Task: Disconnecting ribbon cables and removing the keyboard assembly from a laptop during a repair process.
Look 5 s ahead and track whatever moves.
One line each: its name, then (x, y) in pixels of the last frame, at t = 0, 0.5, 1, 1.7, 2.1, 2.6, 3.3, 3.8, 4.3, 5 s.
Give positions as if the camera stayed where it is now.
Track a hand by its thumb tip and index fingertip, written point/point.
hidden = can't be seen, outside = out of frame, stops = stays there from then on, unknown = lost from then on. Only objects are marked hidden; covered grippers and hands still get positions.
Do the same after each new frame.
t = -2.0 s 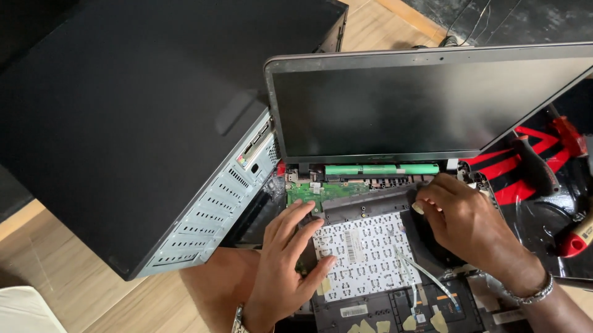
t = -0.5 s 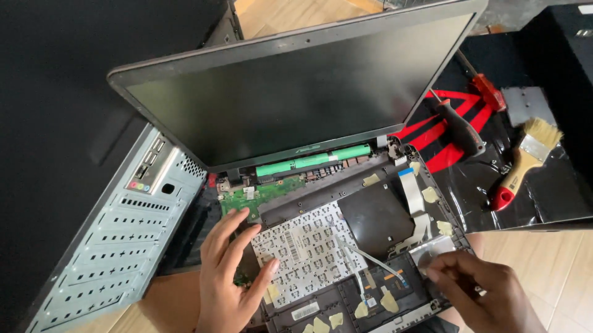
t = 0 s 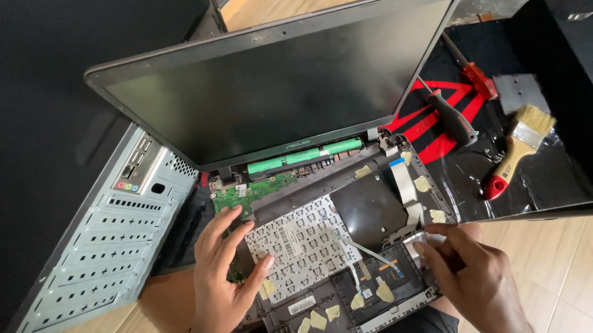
laptop palmrest and keyboard assembly: (347, 245) (346, 248) (346, 250) (338, 254) (313, 262) (287, 272) (281, 273) (290, 269) (283, 274) (300, 269)
small masking tape piece: (429, 244) (425, 247) (425, 250) (414, 256) (408, 259) stops
rectangular masking tape piece: (267, 289) (267, 289) (267, 289) (267, 289) (267, 289) (264, 290) (260, 292) (276, 290) (289, 288) (306, 332)
left hand: (272, 259)/(254, 227) (273, 259)/(253, 227) (273, 259)/(254, 229) (245, 254)/(244, 230) (229, 257)/(227, 234) (217, 261)/(213, 238) (217, 264)/(213, 241) (223, 261)/(219, 239) (220, 262)/(215, 240) (228, 259)/(226, 238)
right hand: (425, 250)/(432, 236) (420, 255)/(428, 243) (428, 257)/(432, 253) (434, 257)/(440, 261) (352, 290)/(346, 261) (285, 293)/(258, 283) (285, 296)/(265, 286) (280, 307)/(272, 291) (320, 296)/(301, 283) outside

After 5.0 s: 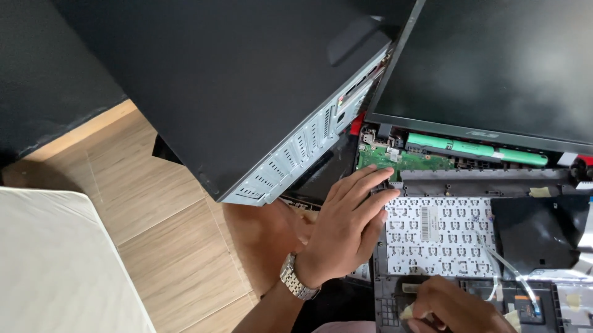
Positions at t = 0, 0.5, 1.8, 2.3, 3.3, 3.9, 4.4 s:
laptop palmrest and keyboard assembly: (489, 259) (493, 260) (493, 258) (493, 257) (462, 255) (487, 259) (489, 256)
rectangular masking tape piece: (408, 314) (412, 330) (427, 313) stops
left hand: (386, 213)/(397, 192) (410, 230)/(403, 192) (413, 233)/(405, 190) (412, 234)/(411, 194) (447, 227)/(471, 186) (576, 304)/outside (565, 304)/outside
right hand: (411, 321)/(425, 328) outside (431, 326)/outside (507, 317)/(517, 317) outside outside/(592, 289) outside

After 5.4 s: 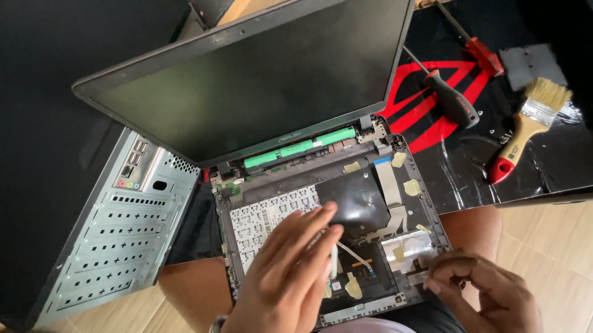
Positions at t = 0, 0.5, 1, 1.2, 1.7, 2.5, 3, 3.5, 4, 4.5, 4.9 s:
torn masking tape piece: (427, 281) (415, 281) (404, 281) (409, 280) (407, 285) stops
narrow masking tape scrap: (423, 228) (423, 228) (423, 228) (423, 228) (423, 228) (423, 228) (424, 229) (429, 278) (425, 278) stops
left hand: (337, 268)/(344, 231) (389, 298)/(392, 279) (380, 294)/(382, 284) (379, 293)/(380, 285) (380, 293)/(380, 284) (400, 321)/(388, 279) (419, 312)/(412, 250) (417, 317)/(412, 253) (414, 316)/(410, 253) (410, 311)/(411, 250) (411, 310)/(411, 252)
right hand: (435, 288)/(441, 287) (417, 297)/(414, 288) (410, 286)/(407, 264) (417, 294)/(414, 266) (414, 283)/(416, 257) (441, 245)/(440, 231) (433, 229)/(435, 226) (445, 285)/(441, 279) (440, 292)/(438, 288) (435, 291)/(435, 285) (436, 297)/(433, 297)

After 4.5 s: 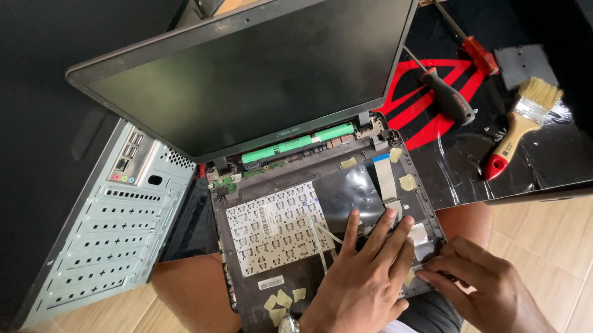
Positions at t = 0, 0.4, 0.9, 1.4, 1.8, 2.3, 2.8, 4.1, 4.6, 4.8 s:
narrow masking tape scrap: (418, 272) (417, 270) (424, 270) (422, 277) (420, 282) (418, 290) (432, 276) (425, 284) stops
left hand: (407, 302)/(409, 243) (408, 302)/(409, 244) (411, 308)/(409, 246) (430, 291)/(412, 287) (411, 294)/(404, 292) (418, 298)/(406, 296) (423, 304)/(404, 297) (422, 290)/(423, 275) unknown
right hand: (431, 283)/(431, 278) (432, 290)/(429, 289) (440, 280)/(438, 277) (436, 291)/(432, 298) (417, 302)/(414, 291) (424, 292)/(424, 296) (444, 290)/(443, 288) (442, 286)/(449, 272) (433, 247)/(446, 235) (418, 209)/(419, 197)

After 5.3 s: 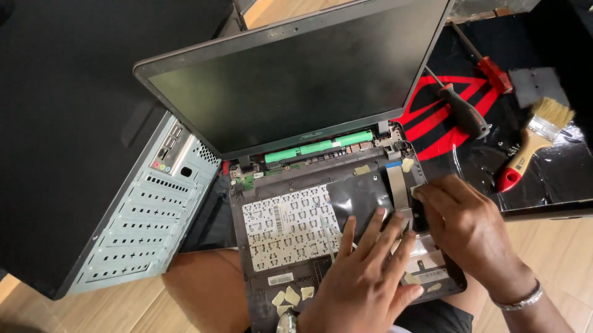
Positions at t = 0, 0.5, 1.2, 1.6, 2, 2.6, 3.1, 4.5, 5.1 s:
wide masking tape piece: (416, 191) (416, 191) (417, 191) (419, 190) (446, 170) (415, 285) hidden (286, 280) (297, 275)
left hand: (423, 293)/(414, 235) (409, 287)/(404, 235) (410, 288)/(403, 235) (410, 290)/(405, 237) (409, 290)/(402, 237) (410, 304)/(401, 300) (359, 324)/(347, 323) (257, 299)/(265, 285) (259, 299)/(264, 286)
right hand: (431, 199)/(422, 191) (428, 199)/(422, 193) (427, 199)/(419, 191) (425, 199)/(421, 196) (456, 180)/(454, 178) (439, 297)/(442, 299) (376, 319)/(375, 309) (304, 274)/(299, 271) (294, 264)/(300, 265)

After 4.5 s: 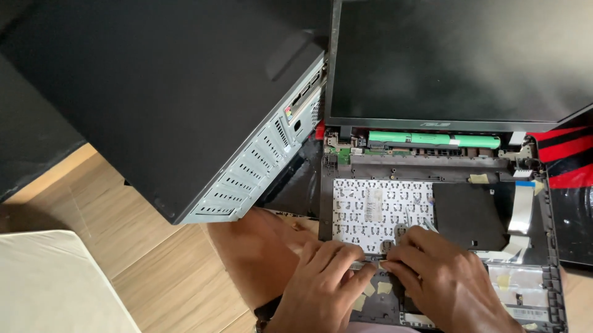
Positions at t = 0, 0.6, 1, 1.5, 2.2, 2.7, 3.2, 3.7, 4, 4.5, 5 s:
short masking tape strip: (479, 179) (479, 179) (479, 179) (479, 179) (479, 179) (477, 183) (476, 183) (501, 175) (475, 207) (359, 279) (339, 266)
left hand: (358, 277)/(373, 267) (363, 278)/(372, 267) (364, 281)/(371, 270) (359, 282)/(377, 268) (473, 256)/(474, 214) (470, 236)/(468, 192) (464, 236)/(461, 196) (463, 236)/(458, 194) (476, 248)/(481, 199) (310, 267)/(308, 267) (327, 274)/(306, 264)
right hand: (396, 266)/(392, 261) (390, 253)/(398, 257) (389, 254)/(404, 260) (438, 258)/(451, 267) (575, 212)/(575, 194) (515, 189)/(509, 182) (505, 185)/(504, 179) (533, 186)/(535, 183) (509, 232)/(513, 224) (371, 289)/(375, 285) (337, 260)/(342, 254)

